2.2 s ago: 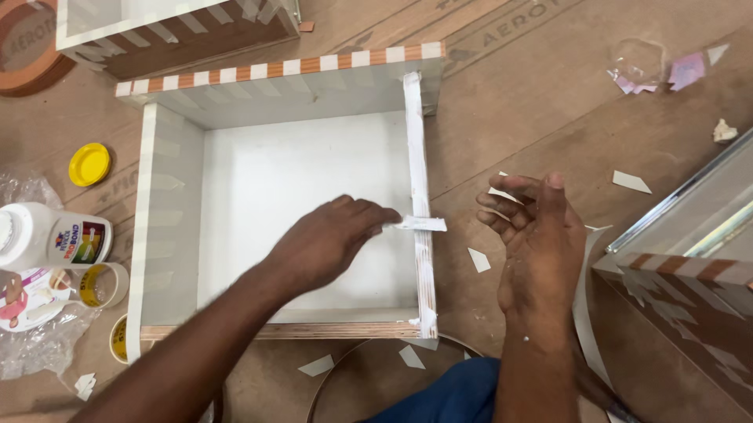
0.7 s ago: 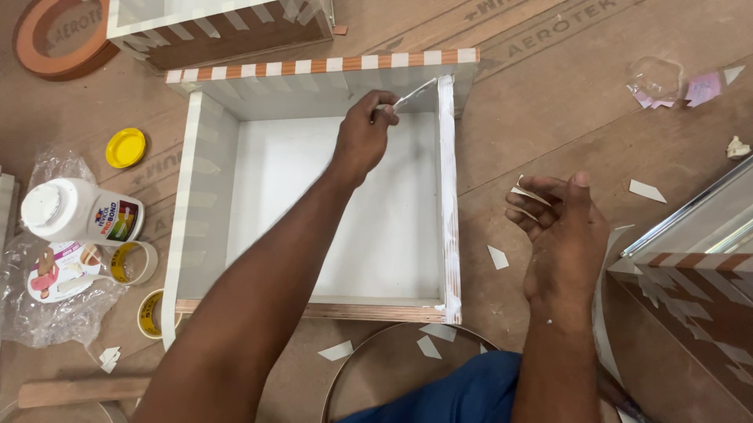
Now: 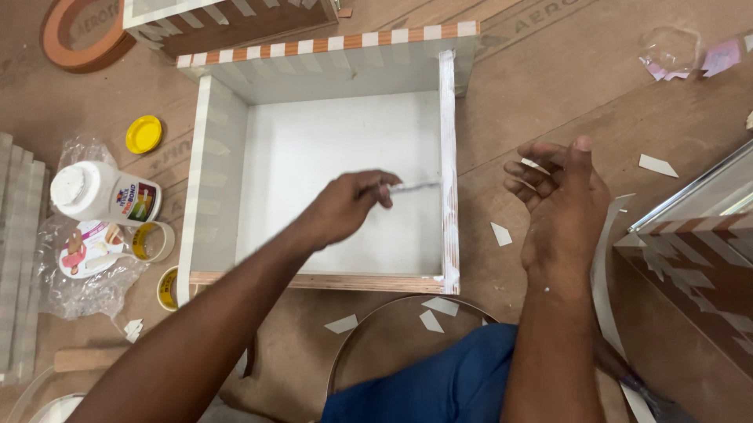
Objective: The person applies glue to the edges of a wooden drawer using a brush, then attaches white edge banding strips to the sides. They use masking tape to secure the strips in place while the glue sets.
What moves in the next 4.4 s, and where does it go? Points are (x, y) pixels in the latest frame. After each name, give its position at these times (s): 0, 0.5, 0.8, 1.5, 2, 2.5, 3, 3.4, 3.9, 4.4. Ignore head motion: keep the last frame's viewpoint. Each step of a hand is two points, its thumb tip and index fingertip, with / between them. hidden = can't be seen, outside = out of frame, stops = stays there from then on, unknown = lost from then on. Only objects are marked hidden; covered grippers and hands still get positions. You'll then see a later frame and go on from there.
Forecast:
flat glue brush: (407, 187) (411, 266) (212, 194) hidden hidden (68, 204) stops
white edge banding strip: (602, 300) (602, 300) (602, 300) (602, 300) (602, 300) (610, 283) (641, 228) (469, 274) (464, 192) (452, 195)
left hand: (380, 190)/(398, 187) (387, 258)/(401, 254) (188, 214)/(185, 192) (84, 199)/(89, 204) (111, 252)/(99, 223) (284, 350)/(287, 312) (296, 336)/(295, 290) (445, 212)/(419, 157) (467, 96)/(442, 57) (460, 107)/(448, 77)
right hand: (590, 138)/(540, 153) (597, 145)/(547, 158) (577, 150)/(546, 158) (596, 177)/(570, 184) (597, 311)/(608, 301) (597, 280)/(615, 275) (622, 251)/(600, 231) (470, 270)/(464, 257) (450, 259)/(477, 221) (438, 259)/(466, 223)

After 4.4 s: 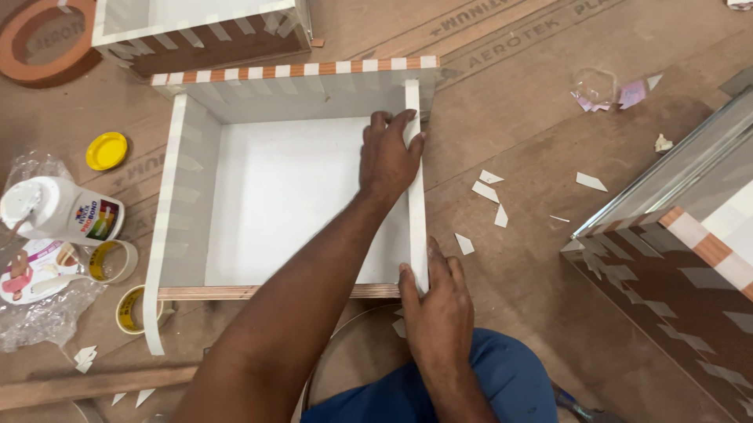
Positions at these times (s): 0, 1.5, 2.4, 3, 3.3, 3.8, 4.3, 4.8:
left hand: (423, 136)/(412, 111) (424, 132)/(413, 105) (417, 121)/(411, 89) (426, 180)/(390, 119) (425, 255)/(387, 190) (423, 253)/(387, 199) (424, 187)/(390, 165) (427, 86)/(414, 97)
right hand: (407, 267)/(431, 236) (413, 265)/(432, 243) (412, 263)/(432, 242) (443, 285)/(440, 286) (422, 294)/(426, 287) (422, 293)/(423, 292) (425, 286)/(432, 296) (428, 285)/(434, 298)

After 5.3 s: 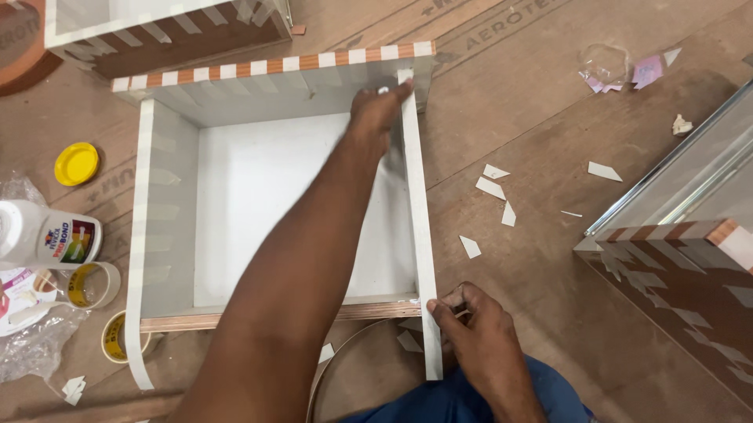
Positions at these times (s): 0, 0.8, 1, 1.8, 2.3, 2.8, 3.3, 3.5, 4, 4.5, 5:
white edge banding strip: (419, 217) (426, 190) (442, 186) (449, 179) (444, 185) (445, 211) (445, 211) (445, 211) (445, 211) (445, 211) (449, 202)
masking tape roll with yellow core: (126, 337) (126, 337) (126, 337) (126, 337) (51, 277) (342, 159) (359, 104) (369, 103) (376, 102) hidden hidden
left hand: (412, 83)/(387, 91) (387, 301)/(367, 265) (280, 369)/(264, 338) (76, 362)/(65, 371) (75, 301)/(71, 289) (359, 185)/(351, 186) (377, 80)/(367, 101) (376, 77)/(370, 99) (379, 76)/(373, 98) (397, 87)/(380, 102) (401, 84)/(386, 100)
right hand: (433, 303)/(443, 315) (427, 292)/(452, 296) (422, 284)/(454, 287) (401, 286)/(415, 273) (358, 288)/(363, 288) (391, 138)/(390, 144) (448, 63)/(458, 68) (445, 63)/(456, 68) (448, 65)/(457, 70) (426, 93)/(419, 96) (407, 73)/(431, 90)

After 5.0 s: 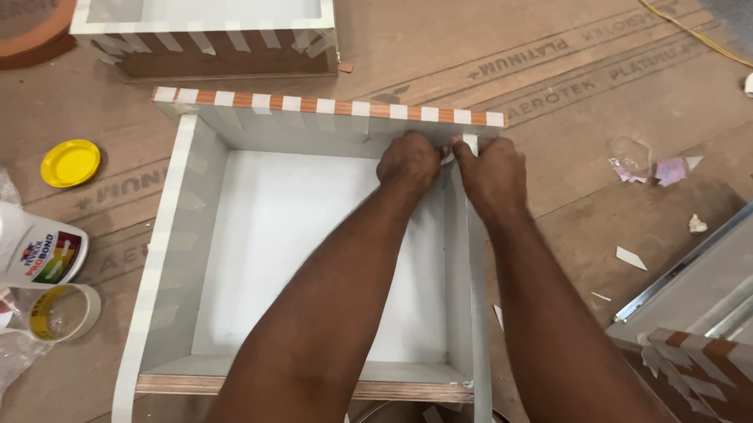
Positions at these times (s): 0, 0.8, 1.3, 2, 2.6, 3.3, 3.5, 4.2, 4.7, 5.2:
white edge banding strip: (476, 276) (478, 287) (481, 282) (481, 282) (473, 287) (484, 307) (484, 307) (484, 307) (473, 282) (470, 281)
masking tape roll with yellow core: hidden (426, 198) (440, 184) (408, 209) (405, 209) (423, 209) (456, 218) (413, 246) (407, 245) (417, 259)
left hand: (448, 151)/(425, 160) (448, 159)/(431, 178) (444, 196)/(443, 200) (447, 189)/(420, 197) (449, 189)/(420, 203) (424, 221)/(430, 221) (457, 237)/(445, 242) (452, 230)/(419, 236) (454, 224)/(425, 242) (443, 231)/(435, 240)
right hand: (458, 144)/(475, 162) (450, 147)/(488, 143) (460, 172)/(467, 173) (478, 175)/(459, 178) (454, 173)/(476, 186) (447, 201)/(472, 190) (483, 198)/(478, 206) (482, 220)/(461, 219) (454, 216)/(479, 222) (449, 218)/(484, 215)

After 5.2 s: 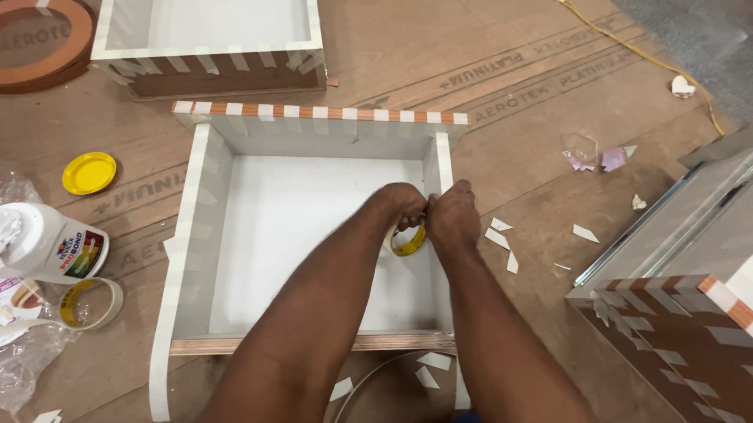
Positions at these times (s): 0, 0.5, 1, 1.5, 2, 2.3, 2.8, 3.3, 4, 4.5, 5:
white edge banding strip: (449, 241) (457, 265) (457, 265) (457, 265) (451, 255) (454, 269) (454, 269) (454, 269) (451, 244) (451, 262) (451, 262)
masking tape roll with yellow core: (406, 239) (416, 217) (418, 230) (397, 252) (403, 262) (397, 278) (411, 251) (399, 281) (398, 300) (443, 288) hidden
left hand: (426, 213)/(420, 220) (423, 235)/(423, 222) (424, 225)/(413, 240) (436, 236)/(403, 247) (426, 236)/(408, 256) (406, 260)/(400, 268) (433, 253)/(417, 264) (436, 263)/(405, 275) (417, 267)/(410, 285) (439, 299)/(429, 299) (431, 281)/(408, 303)
right hand: (430, 196)/(459, 191) (439, 218)/(449, 209) (474, 214)/(468, 218) (447, 226)/(437, 229) (433, 226)/(452, 233) (431, 232)/(449, 237) (482, 243)/(473, 247) (451, 254)/(443, 256) (436, 250)/(461, 252) (477, 270)/(473, 274) (450, 274)/(445, 274)

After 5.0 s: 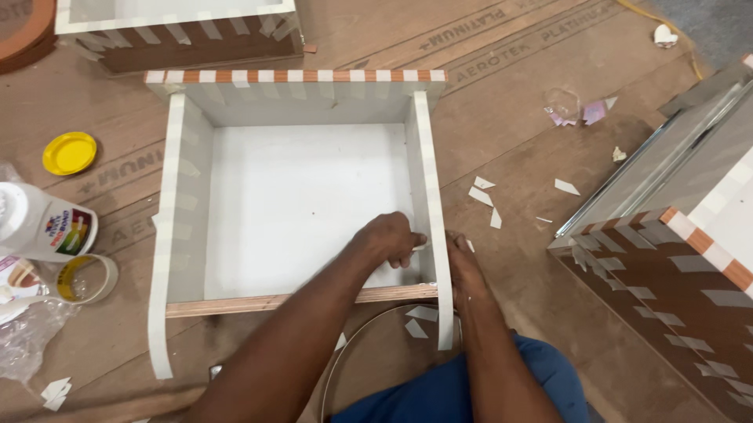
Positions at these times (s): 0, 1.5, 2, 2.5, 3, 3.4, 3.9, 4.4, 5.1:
masking tape roll with yellow core: hidden (384, 227) (434, 267) (407, 260) (385, 261) (371, 262) (355, 263) (252, 301) (69, 368)
left hand: (423, 239)/(401, 262) (399, 253)/(399, 236) (451, 271)/(430, 275) (424, 263)/(407, 266) (427, 264)/(406, 266) (434, 259)/(406, 257) (401, 255)/(397, 255) (68, 344)/(58, 341) outside
right hand: (442, 233)/(437, 234) (436, 249)/(461, 232) (507, 245)/(485, 246) (484, 247)/(477, 249) (447, 256)/(437, 256) (444, 254)/(457, 264) (426, 258)/(455, 242) (443, 258)/(465, 249) (283, 311)/(306, 261)

